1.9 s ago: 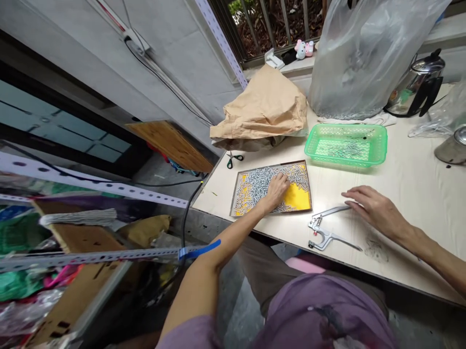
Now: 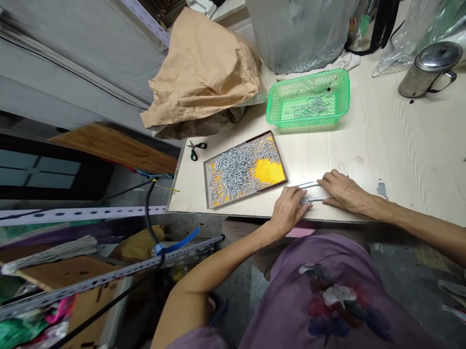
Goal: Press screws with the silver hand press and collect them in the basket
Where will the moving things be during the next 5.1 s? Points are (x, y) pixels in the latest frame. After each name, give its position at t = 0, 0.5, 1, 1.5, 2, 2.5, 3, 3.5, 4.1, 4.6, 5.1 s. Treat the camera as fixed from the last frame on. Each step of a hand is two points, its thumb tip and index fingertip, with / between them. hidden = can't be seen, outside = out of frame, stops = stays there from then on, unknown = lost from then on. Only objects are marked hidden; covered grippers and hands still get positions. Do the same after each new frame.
silver hand press: (309, 193) (315, 194) (314, 195) (300, 196) (306, 190) (301, 199) (303, 198) (302, 196) stops
small silver screw: hidden hidden hidden (292, 204) (285, 196) (278, 187) hidden hidden hidden hidden hidden
small silver screw: hidden hidden hidden hidden hidden hidden hidden (265, 159) (291, 205) stops
left hand: (307, 202)/(306, 192) (322, 199)/(323, 184) (325, 196)/(318, 196) (335, 219)/(336, 201) (334, 220)/(332, 201) (285, 206)/(288, 199) (272, 160)/(270, 164) (264, 165)/(269, 166) (295, 206)/(289, 209) (296, 209)/(290, 211) (298, 210)/(292, 211)
right hand: (321, 197)/(318, 187) (328, 198)/(326, 187) (326, 191)/(328, 197) (327, 174)/(328, 173) (289, 207)/(292, 209) (276, 185)/(277, 187) (304, 119)/(302, 112) (318, 198)/(314, 203) (323, 201)/(321, 206) (326, 199)/(322, 205) (318, 205)/(316, 195)

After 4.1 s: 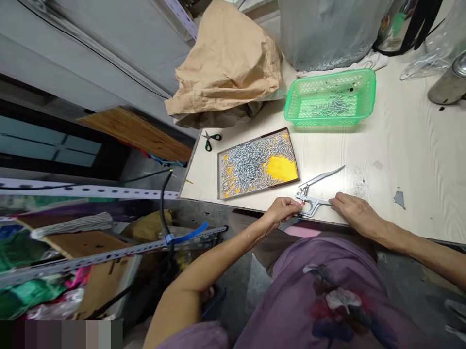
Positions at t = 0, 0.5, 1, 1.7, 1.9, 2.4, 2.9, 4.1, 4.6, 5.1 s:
silver hand press: (312, 196) (311, 194) (311, 194) (312, 194) (312, 194) (325, 192) (325, 195) (312, 191) (314, 199) (314, 199)
left hand: (306, 207)/(300, 209) (306, 209)/(301, 210) (308, 210)/(302, 211) (306, 209)/(301, 211) (303, 208)/(298, 213) (331, 201)/(335, 179) (333, 197)/(327, 197) (333, 215)/(337, 202) (262, 173)/(260, 159) (284, 166)/(283, 150)
right hand: (336, 204)/(333, 209) (338, 203)/(334, 209) (330, 208)/(328, 198) (331, 203)/(325, 178) (331, 200)/(328, 184) (336, 200)/(332, 183) (334, 193)/(339, 199) (294, 205)/(297, 209) (334, 110)/(333, 110) (335, 113)/(332, 114)

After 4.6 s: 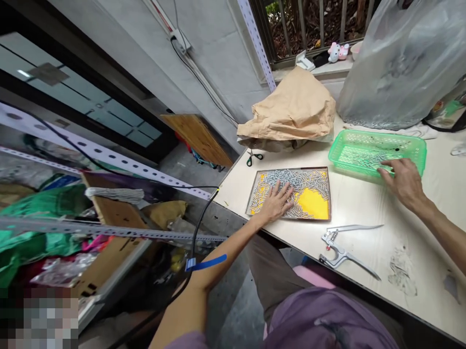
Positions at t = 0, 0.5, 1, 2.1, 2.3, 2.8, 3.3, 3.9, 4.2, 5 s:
small silver screw: hidden hidden hidden hidden hidden hidden (307, 192) (308, 192) (308, 190) (325, 245)
left hand: (292, 202)/(292, 188) (314, 201)/(317, 186) (289, 194)/(292, 188) (313, 196)/(306, 196) (314, 198)/(308, 198) (300, 197)/(296, 195) (313, 197)/(308, 195) (309, 191)/(304, 184) (310, 188)/(308, 187) (327, 249)/(322, 248)
right hand: (379, 166)/(377, 165) (378, 168)/(374, 168) (379, 169)/(376, 167) (307, 191)/(306, 195) (309, 193)/(306, 196) (312, 194)/(310, 200) (308, 191)/(306, 193) (307, 193)/(303, 196) (307, 191)/(306, 195) (355, 257)/(352, 250)

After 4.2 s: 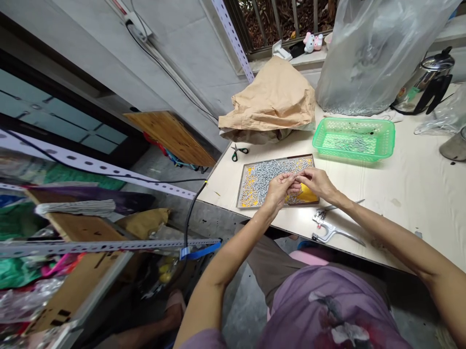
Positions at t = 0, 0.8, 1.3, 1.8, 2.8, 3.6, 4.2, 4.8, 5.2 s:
silver hand press: (328, 225) (328, 223) (327, 223) (327, 222) (328, 222) (328, 222) (337, 226) stops
small silver screw: (296, 176) (315, 225) (317, 228) (316, 227) hidden (314, 229) hidden hidden hidden
left hand: (297, 174)/(296, 174) (318, 227)/(314, 228) (321, 232)/(315, 234) (312, 231)/(311, 236) unknown
right hand: (295, 176)/(294, 181) (343, 230)/(339, 225) (347, 235)/(344, 239) (350, 237)/(344, 241) (344, 238)/(343, 218) (347, 234)/(341, 210) (348, 239)/(348, 214) (348, 229)/(352, 233) (350, 228)/(349, 227)

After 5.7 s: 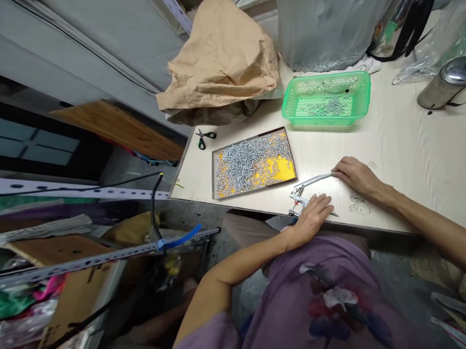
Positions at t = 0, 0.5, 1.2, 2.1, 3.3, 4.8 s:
silver hand press: (304, 196) (310, 189) (311, 191) (311, 189) (310, 191) (308, 194)
small silver screw: (296, 202) (305, 167) (322, 106) hidden hidden hidden
small silver screw: hidden hidden hidden (273, 165) (295, 195) (300, 205)
right hand: (333, 173)/(331, 176) (291, 201)/(294, 204) (322, 112)/(319, 109) (337, 195)/(335, 201) (334, 199)/(334, 203) (339, 201)/(335, 206)

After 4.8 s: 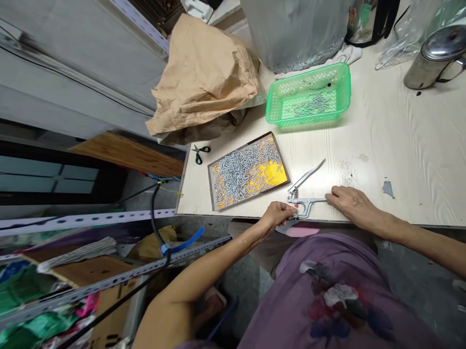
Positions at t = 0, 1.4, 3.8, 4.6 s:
left hand: (300, 210)/(293, 215) (310, 205)/(307, 194) (323, 209)/(335, 200) (276, 167)/(279, 172)
right hand: (334, 199)/(331, 204) (328, 199)/(326, 188) unknown

